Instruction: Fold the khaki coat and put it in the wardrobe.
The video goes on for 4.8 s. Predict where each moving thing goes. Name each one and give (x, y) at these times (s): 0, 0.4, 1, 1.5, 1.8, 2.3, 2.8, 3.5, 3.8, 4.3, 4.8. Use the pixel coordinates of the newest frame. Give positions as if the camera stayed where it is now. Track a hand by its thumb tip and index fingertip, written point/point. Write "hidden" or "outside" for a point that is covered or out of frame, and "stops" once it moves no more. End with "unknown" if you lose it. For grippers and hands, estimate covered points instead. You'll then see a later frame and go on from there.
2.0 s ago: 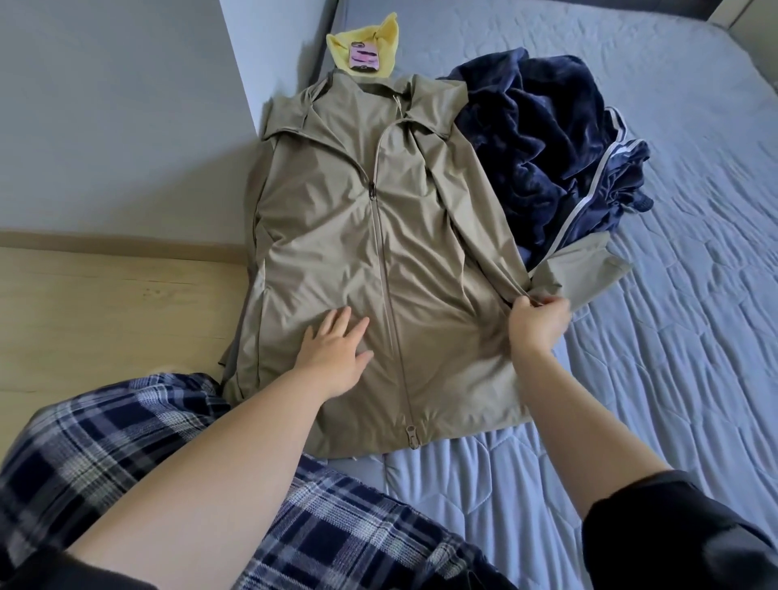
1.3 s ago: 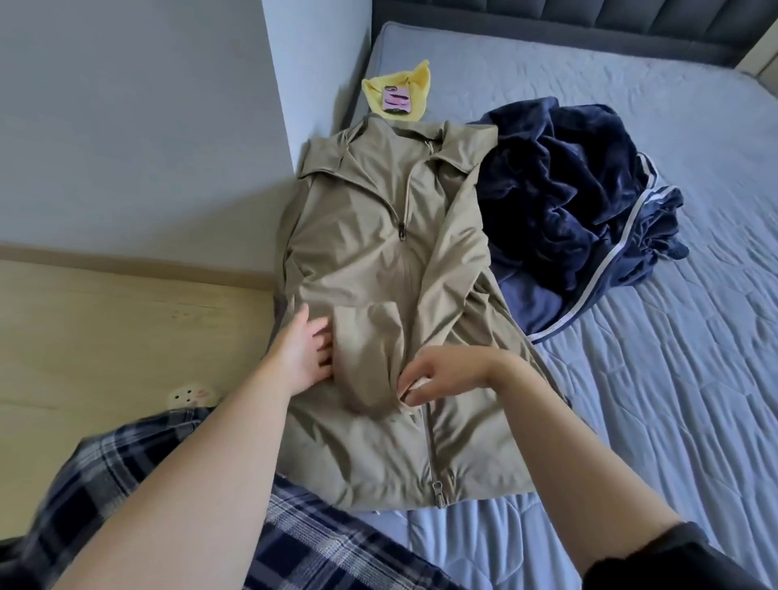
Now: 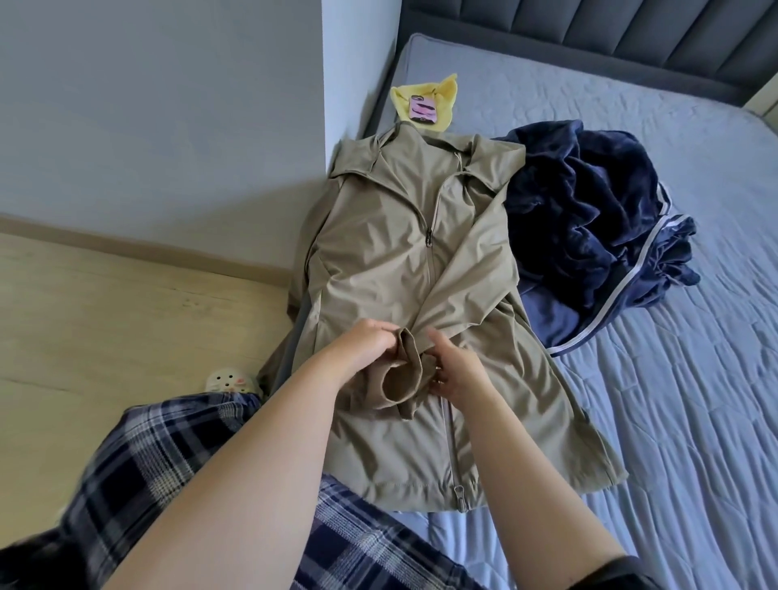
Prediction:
left hand: (386, 349)/(409, 350) (376, 357)/(389, 361) (407, 347)/(410, 374) (400, 332)/(390, 337) (396, 316)/(381, 312) (383, 336)/(384, 334) (378, 360)/(362, 350) (342, 422)/(317, 412) (393, 347)/(371, 330) (352, 332)/(345, 351) (355, 411)/(340, 417)
right hand: (421, 337)/(420, 354) (442, 341)/(444, 343) (456, 336)/(439, 325) (452, 338)/(456, 319) (459, 313)/(426, 329) (460, 299)/(430, 298) (466, 290)/(437, 284) (411, 366)/(416, 379) (462, 329)/(461, 338) (453, 338)/(452, 352) (426, 372)/(433, 360)

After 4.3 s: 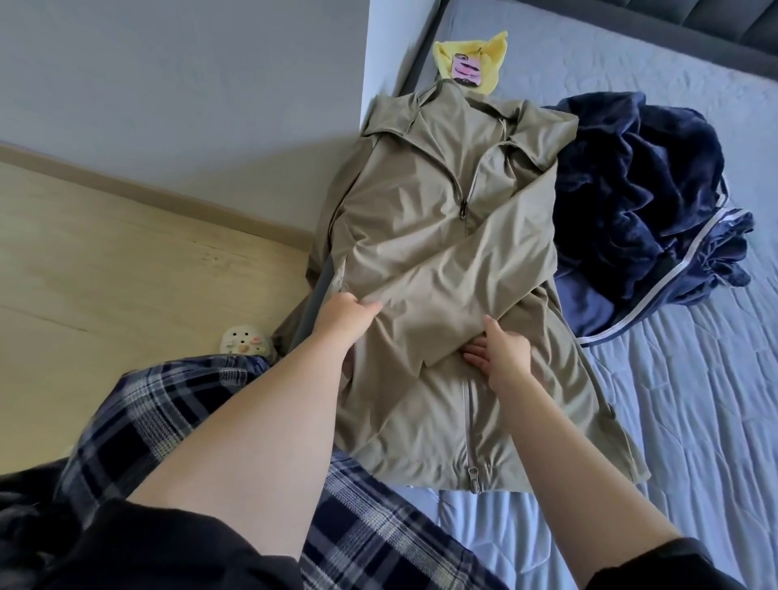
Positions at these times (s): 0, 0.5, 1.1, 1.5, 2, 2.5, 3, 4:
khaki hooded coat: (459, 292) (457, 293) (451, 294) (447, 285) (445, 264) (451, 263) (442, 257) (445, 260)
left hand: (375, 301)/(366, 320) (372, 381)/(356, 386) (348, 313)/(353, 313) (346, 282)/(339, 266) (331, 233)/(314, 215) (327, 225)/(333, 223) (319, 198)/(324, 202) (319, 241)/(319, 239)
right hand: (480, 318)/(477, 332) (448, 350)/(456, 338) (428, 301)/(445, 276) (389, 244)/(407, 216) (391, 232)/(407, 228) stops

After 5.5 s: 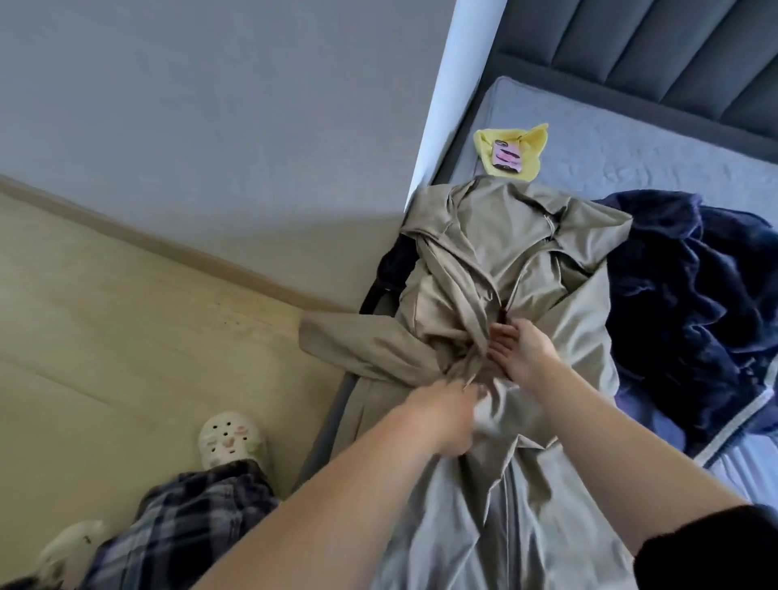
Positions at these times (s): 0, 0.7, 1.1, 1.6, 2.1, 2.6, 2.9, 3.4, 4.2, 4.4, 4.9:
khaki hooded coat: (501, 377) (491, 382) (491, 380) (504, 412) (509, 421) (506, 420) (500, 411) (499, 390) (497, 392) (498, 397) (494, 403)
left hand: (462, 424)/(474, 383) (338, 362)/(337, 379) (357, 353)/(352, 356) (433, 431)/(475, 448) (393, 420)/(400, 401) (403, 406)/(412, 408) (411, 373)/(412, 372) (376, 311)/(386, 309) (409, 321)/(403, 326) (381, 328)/(375, 329) (386, 356)/(395, 355)
right hand: (509, 322)/(494, 330) (458, 342)/(453, 348) (448, 346)/(446, 351) (535, 345)/(508, 355) (496, 400)/(491, 386) (578, 471)/(582, 479) (482, 353)/(481, 364) (458, 377)/(461, 372) (447, 347)/(450, 354) (469, 340)/(488, 347) (499, 389)/(514, 398)

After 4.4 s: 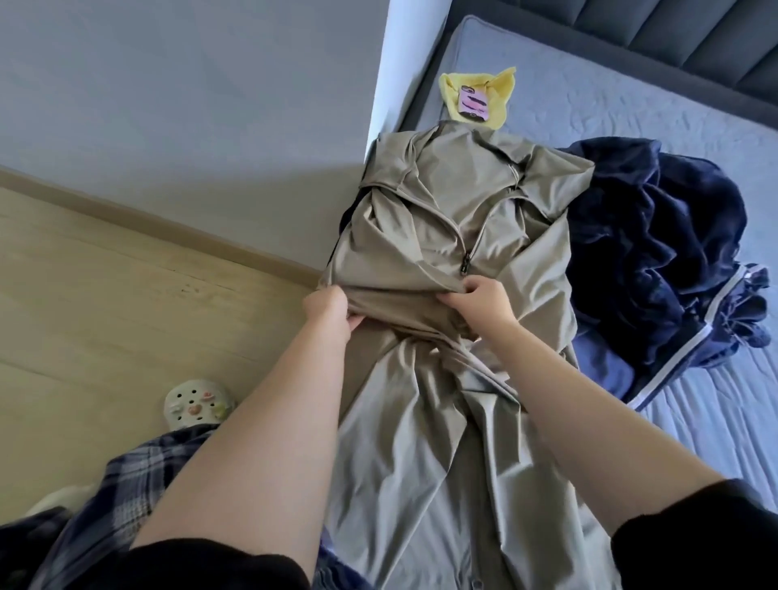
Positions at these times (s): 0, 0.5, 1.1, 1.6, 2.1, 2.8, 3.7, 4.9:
left hand: (344, 285)/(339, 287) (350, 313)/(360, 311) (405, 341)/(407, 348) (400, 350)/(409, 348) (379, 380)/(386, 369) (360, 367)/(363, 347) (413, 391)/(419, 374) (376, 334)/(370, 345)
right hand: (433, 292)/(452, 299) (462, 338)/(477, 346) (457, 383)/(462, 389) (494, 348)/(469, 376) (490, 354)/(468, 376) (552, 403)/(559, 395) (635, 504)/(622, 508) (437, 327)/(439, 346)

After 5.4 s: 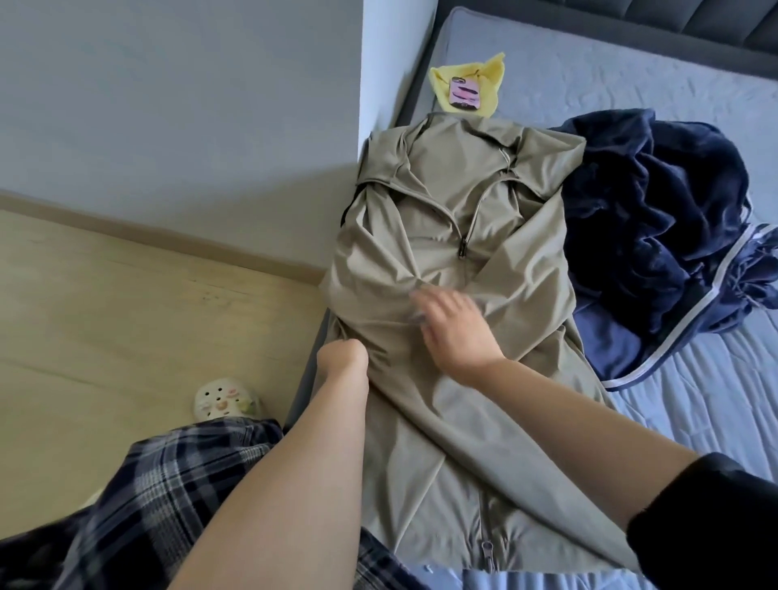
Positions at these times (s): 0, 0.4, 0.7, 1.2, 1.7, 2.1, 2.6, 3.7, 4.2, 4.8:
khaki hooded coat: (462, 338) (461, 337) (463, 335) (456, 322) (456, 282) (459, 273) (455, 285) (452, 274) (453, 280) (464, 295)
right hand: (427, 321)/(415, 294) (433, 345)/(423, 311) (444, 321)/(449, 290) (444, 293)/(448, 291) (542, 173)/(540, 181) (503, 159)/(493, 168) (459, 256)/(472, 261) (480, 101)/(475, 93) (462, 114)/(470, 124) (458, 263)/(484, 267)

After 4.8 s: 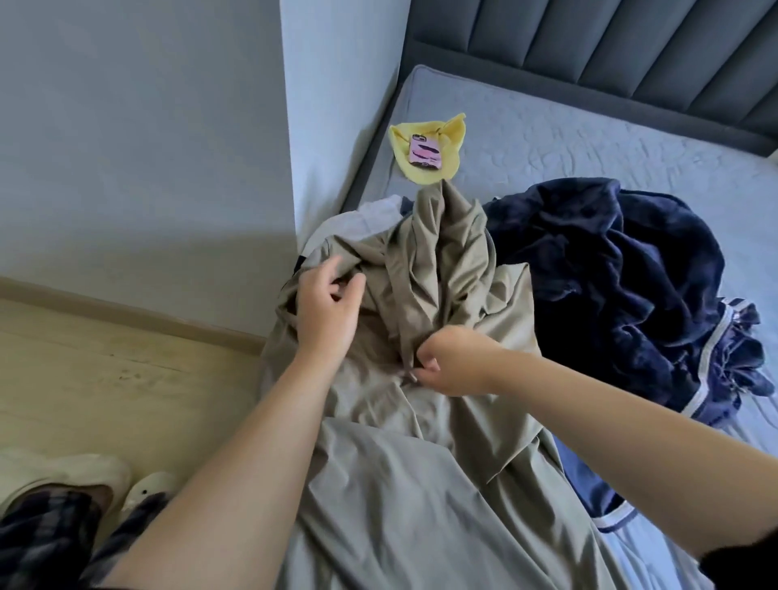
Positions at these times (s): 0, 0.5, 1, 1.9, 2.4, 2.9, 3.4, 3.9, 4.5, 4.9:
khaki hooded coat: (419, 408) (417, 404) (421, 410) (428, 446) (435, 473) (426, 469) (433, 523) (418, 518) (418, 514) (418, 523)
left hand: (358, 274)/(344, 257) (431, 310)/(402, 276) (326, 293)/(350, 263) (289, 328)/(298, 319) (377, 374)/(355, 328) (314, 320)/(320, 315) (334, 347)/(345, 343) (285, 414)/(281, 431) (288, 424)/(303, 421) (299, 386)/(308, 368)
right hand: (412, 364)/(442, 372) (445, 299)/(446, 288) (523, 305)/(527, 273) (517, 330)/(508, 317) (455, 361)/(454, 353) (492, 362)/(470, 348) (490, 355)/(463, 340) (479, 425)/(496, 453) (521, 439)/(487, 424) (501, 398)/(486, 383)

